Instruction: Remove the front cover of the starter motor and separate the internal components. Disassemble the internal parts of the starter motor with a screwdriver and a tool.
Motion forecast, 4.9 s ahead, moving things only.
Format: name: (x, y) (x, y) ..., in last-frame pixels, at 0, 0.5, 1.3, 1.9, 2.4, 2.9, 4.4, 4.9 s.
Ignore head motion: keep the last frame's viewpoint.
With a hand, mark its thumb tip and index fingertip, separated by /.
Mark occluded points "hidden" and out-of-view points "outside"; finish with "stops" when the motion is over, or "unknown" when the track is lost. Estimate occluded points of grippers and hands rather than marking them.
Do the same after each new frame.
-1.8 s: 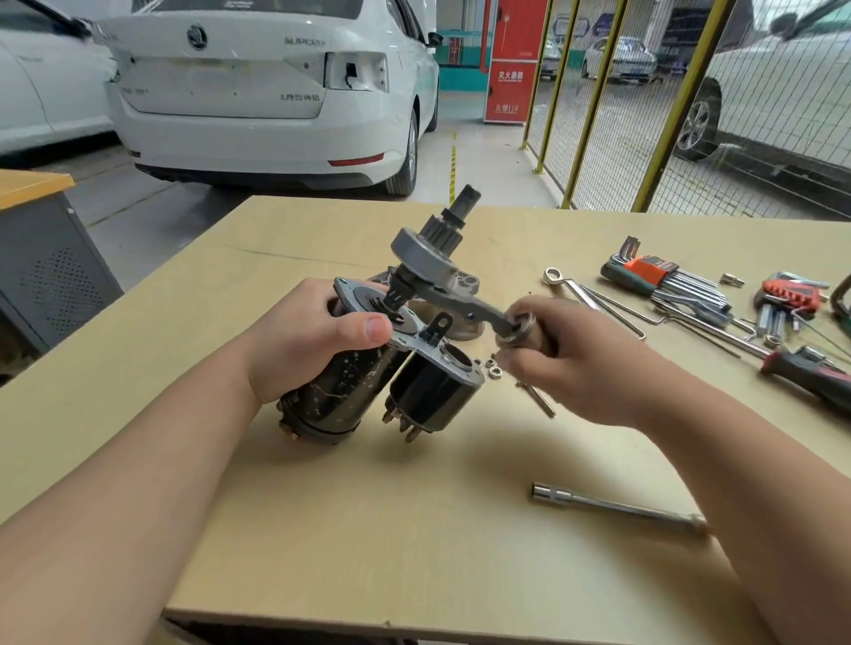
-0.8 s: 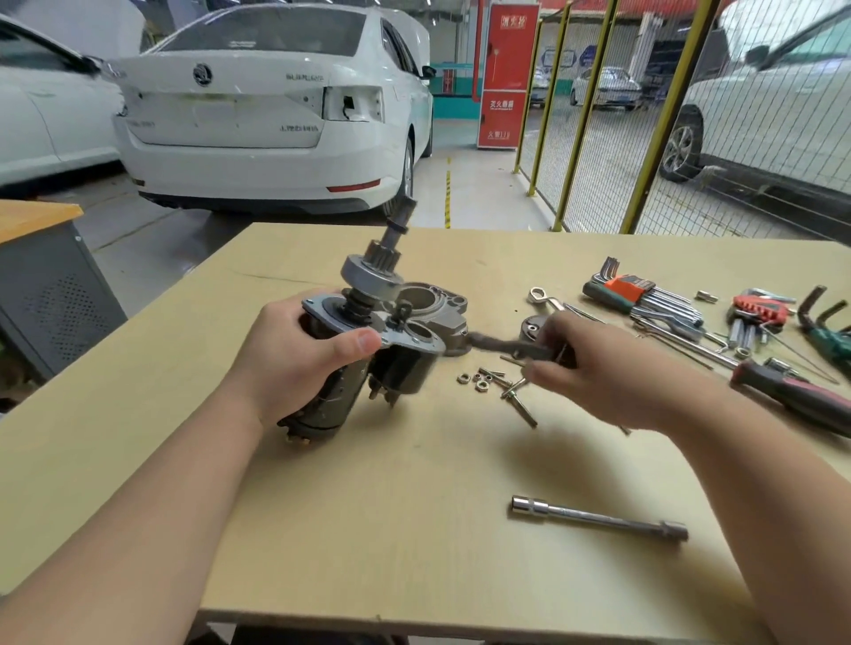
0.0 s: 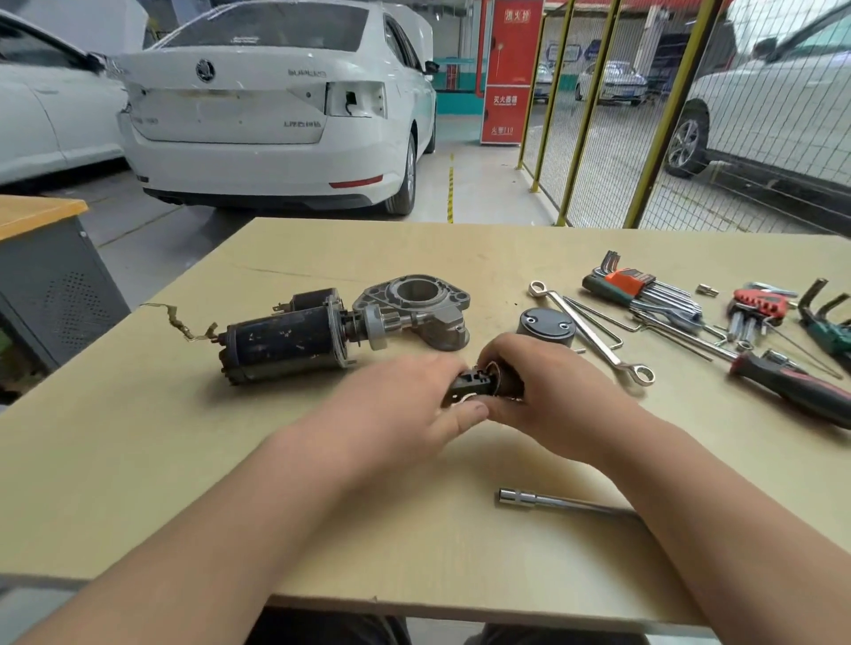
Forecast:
starter motor body: (293, 339) (293, 339) (293, 339) (293, 339) (293, 339) (311, 330) (292, 343) (329, 323)
black fork lever: (468, 384) (433, 433) (416, 421) stops
copper solenoid plunger: (503, 379) (537, 327) (478, 361) (461, 353) (419, 362) (448, 376) stops
coil spring: (492, 378) (531, 327) (496, 361) (488, 353) (541, 377) hidden hidden (548, 347)
left hand: (491, 402)/(467, 371) (462, 457)/(420, 419) (466, 357)/(463, 344) (453, 355)/(453, 335) (434, 364)/(446, 344) (366, 365)/(360, 305) (337, 394)/(297, 303) (354, 350)/(319, 279)
right hand: (461, 403)/(477, 368) (514, 340)/(520, 321) (466, 377)/(475, 357) (465, 373)/(488, 345) (525, 363)/(538, 357) (503, 342)/(497, 345) (298, 180)/(287, 236) (536, 365)/(548, 377)

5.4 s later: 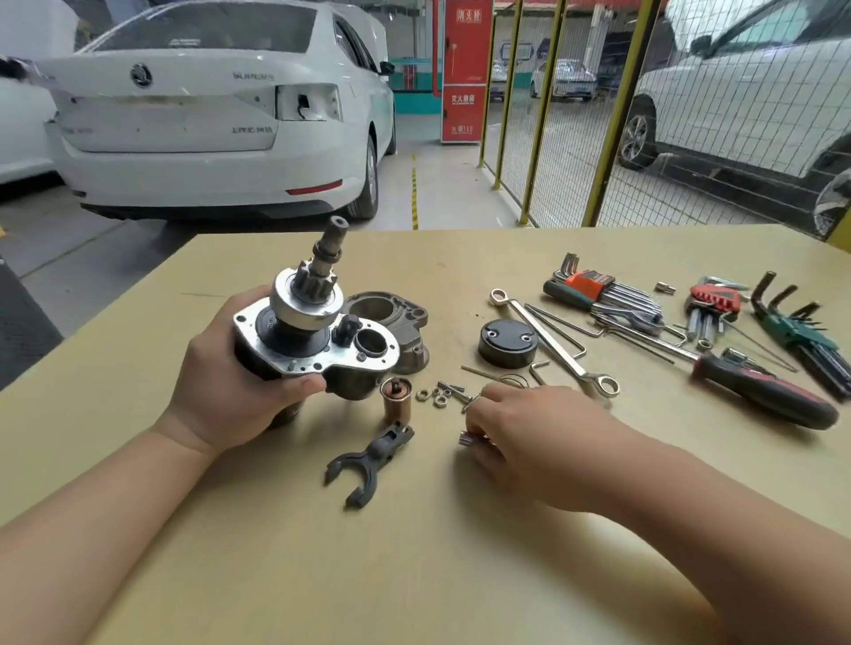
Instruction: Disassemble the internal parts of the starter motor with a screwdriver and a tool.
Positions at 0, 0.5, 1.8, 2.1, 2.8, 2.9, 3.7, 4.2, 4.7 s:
starter motor body: (300, 343) (353, 325) (314, 378) (313, 380) (301, 361) (288, 353) (286, 362) stops
steel socket wrench: (476, 440) (502, 451) stops
red and black screwdriver: (718, 371) (718, 371) (502, 388) (501, 392) (508, 376) (502, 375) (522, 405) (517, 415) (517, 412)
left hand: (320, 382)/(302, 293) (358, 366)/(343, 293) (331, 412)/(291, 319) (332, 415)/(292, 320) (312, 390)/(275, 311) (292, 372)/(267, 301) (263, 363)/(270, 313) (256, 364)/(268, 303) (272, 361)/(273, 319)
right hand: (460, 434)/(469, 422) (523, 314)/(524, 320) (510, 402)/(516, 399) (512, 405)/(515, 403) (517, 393)/(517, 393) (509, 393)/(509, 393) (558, 440)/(531, 412) (555, 453)/(528, 426) (551, 448)/(522, 434)

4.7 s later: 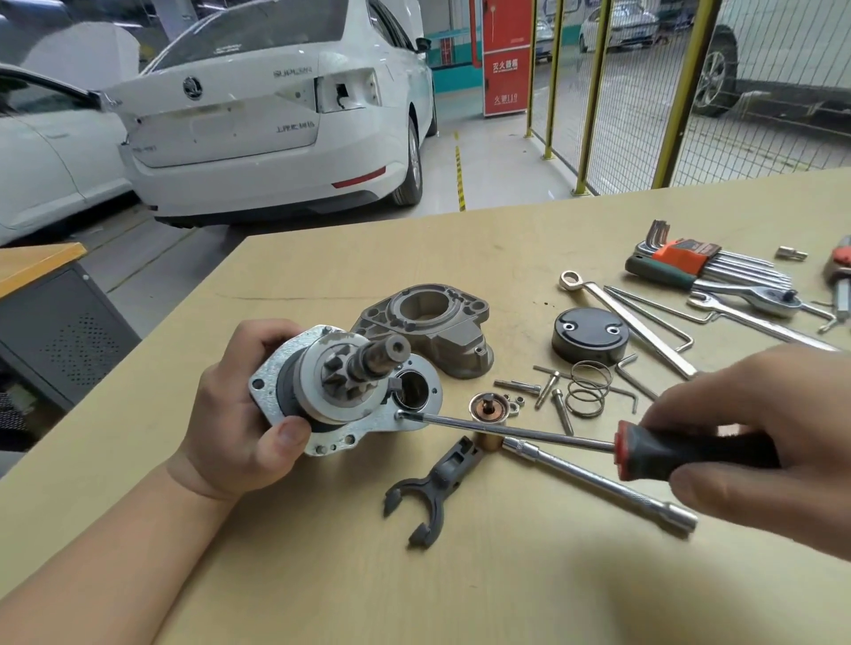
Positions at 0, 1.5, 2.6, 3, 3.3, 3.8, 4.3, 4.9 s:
starter motor body: (332, 390) (327, 451) (292, 505) (289, 507) (296, 501) (294, 505) (299, 506) (307, 506)
red and black screwdriver: (636, 451) (574, 493) (569, 482) (569, 501) (564, 493) (567, 508) (568, 489) (571, 516)
left hand: (311, 386)/(312, 331) (358, 351)/(348, 365) (295, 417)/(297, 367) (293, 418)/(295, 367) (289, 414)/(292, 358) (288, 411)/(295, 361) (294, 406)/(299, 365) (299, 408)/(304, 368)
right hand: (694, 506)/(636, 471) (551, 472)/(567, 471) (559, 450)/(602, 427) (565, 468)/(578, 463) (562, 444)/(579, 413) (552, 454)/(559, 406) (568, 449)/(575, 405) (536, 469)/(556, 436)

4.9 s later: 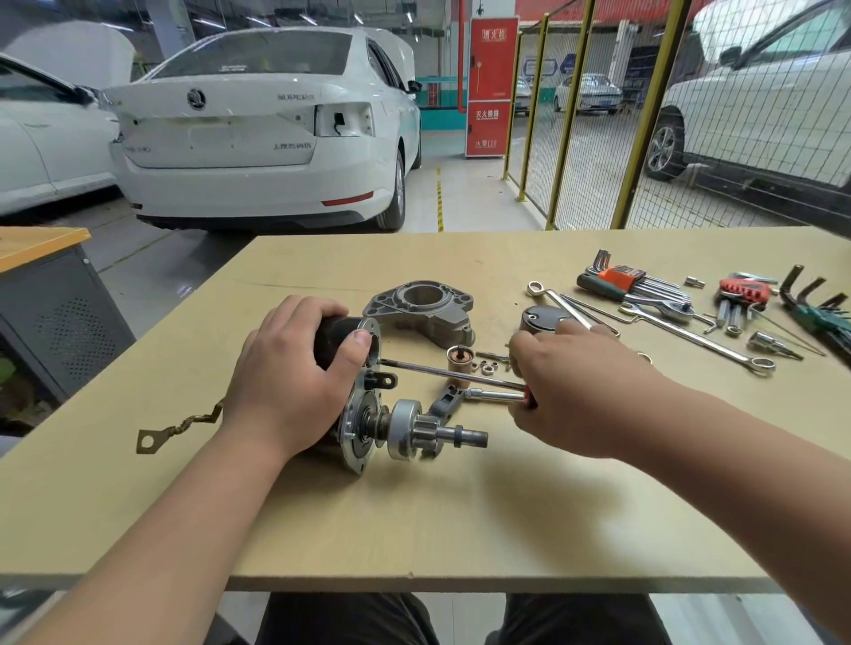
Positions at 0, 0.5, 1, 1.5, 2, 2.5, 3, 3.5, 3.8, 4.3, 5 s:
starter motor body: (351, 403) (357, 403) (357, 403) (359, 403) (359, 404) (360, 404) (361, 405) (363, 403) (361, 402) (401, 375) (439, 356)
red and black screwdriver: (527, 390) (511, 372) (486, 364) (474, 361) (472, 361) (455, 364) (623, 382) (596, 380) stops
left hand: (358, 328)/(350, 314) (363, 329)/(355, 314) (364, 330)/(355, 313) (367, 329)/(358, 314) (369, 330)/(359, 313) (367, 330)/(358, 313) (372, 330)/(365, 315) (347, 318)/(361, 308) (348, 318)/(359, 308) (391, 296)/(392, 291) (433, 280)/(433, 281)
right hand: (506, 391)/(520, 369) (519, 374)/(508, 369) (476, 355)/(488, 368) (465, 356)/(476, 357) (461, 357)/(458, 348) (446, 364)/(444, 353) (493, 379)/(498, 376) (381, 360)/(387, 367) (379, 363)/(382, 362) (653, 319)/(646, 333) (616, 307)/(618, 313)

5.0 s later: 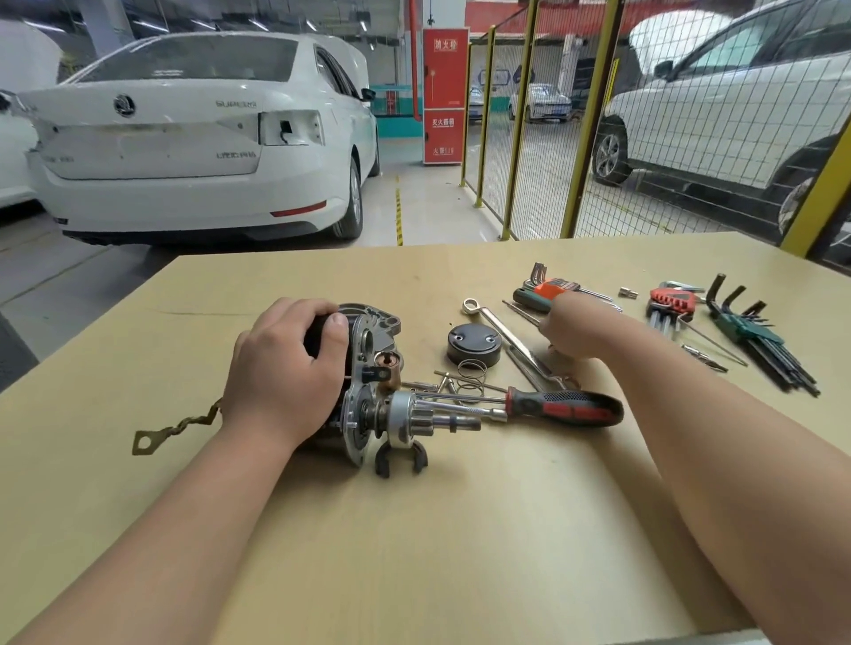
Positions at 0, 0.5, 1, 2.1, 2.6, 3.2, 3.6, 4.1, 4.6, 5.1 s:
starter motor body: (348, 396) (346, 399) (338, 401) (338, 404) (336, 404) (332, 404) (336, 401) (343, 397) (336, 398) (327, 405)
long silver hex key: (524, 314) (428, 323) (429, 348) (397, 373) (397, 376) (398, 381) (537, 327) (544, 334) (551, 342) (560, 351)
short silver hex key: hidden hidden hidden hidden hidden hidden (526, 315) (516, 311) (460, 278) (381, 377)
left hand: (335, 313)/(343, 311) (332, 318)/(344, 314) (321, 323)/(333, 315) (311, 329)/(318, 319) (311, 330)/(316, 319) (300, 335)/(309, 320) (316, 325)/(324, 314) (329, 320)/(337, 315) (325, 320)/(335, 314) (303, 334)/(315, 317)
right hand: (549, 325)/(553, 331) (468, 345)/(451, 342) (465, 335)/(451, 342) (429, 361)/(441, 389) (437, 370)/(446, 380) (427, 379)/(432, 384) (563, 328)/(565, 340) (531, 312)/(537, 306) (464, 312)/(467, 316) (403, 374)/(404, 385)

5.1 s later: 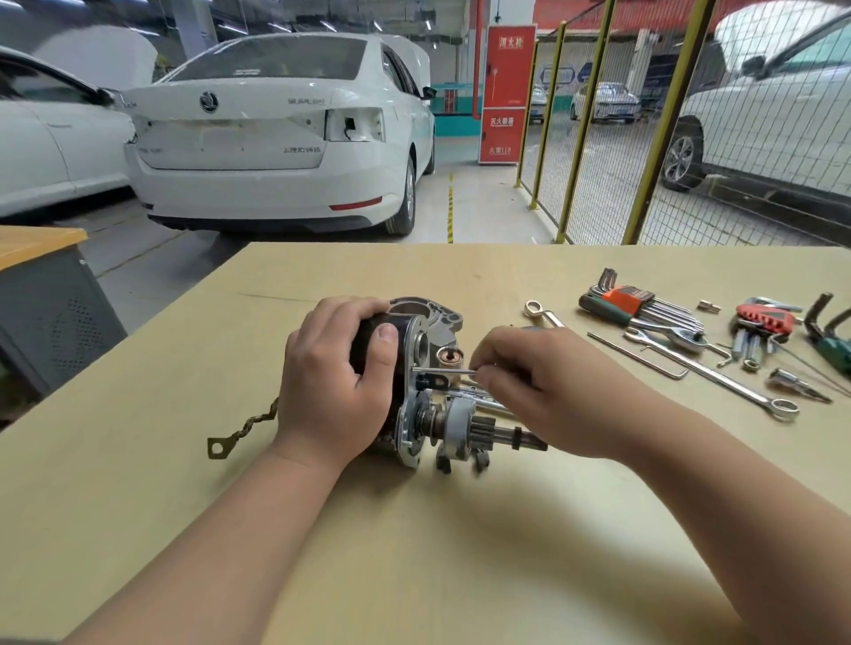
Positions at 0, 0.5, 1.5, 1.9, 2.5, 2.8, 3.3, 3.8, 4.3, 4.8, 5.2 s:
short silver hex key: (452, 371) (450, 371) (444, 368) (447, 368) (439, 362) (437, 359) (434, 355) (460, 360) (484, 365) (475, 352) (470, 352)
left hand: (381, 321)/(389, 306) (380, 322)/(387, 306) (403, 335)/(386, 311) (424, 351)/(395, 311) (421, 350)/(391, 312) (433, 348)/(402, 306) (394, 318)/(401, 301) (432, 350)/(443, 320) (429, 344)/(437, 347) (429, 345)/(443, 340) (427, 346)/(434, 349)
right hand: (475, 370)/(477, 382) (475, 366)/(474, 383) (472, 372)/(486, 378) (454, 361)/(455, 398) (438, 351)/(466, 389) (486, 353)/(496, 362) (467, 339)/(483, 357) (455, 358)/(466, 349) (503, 318)/(519, 325) (509, 348)/(531, 361) (503, 339)/(495, 366)

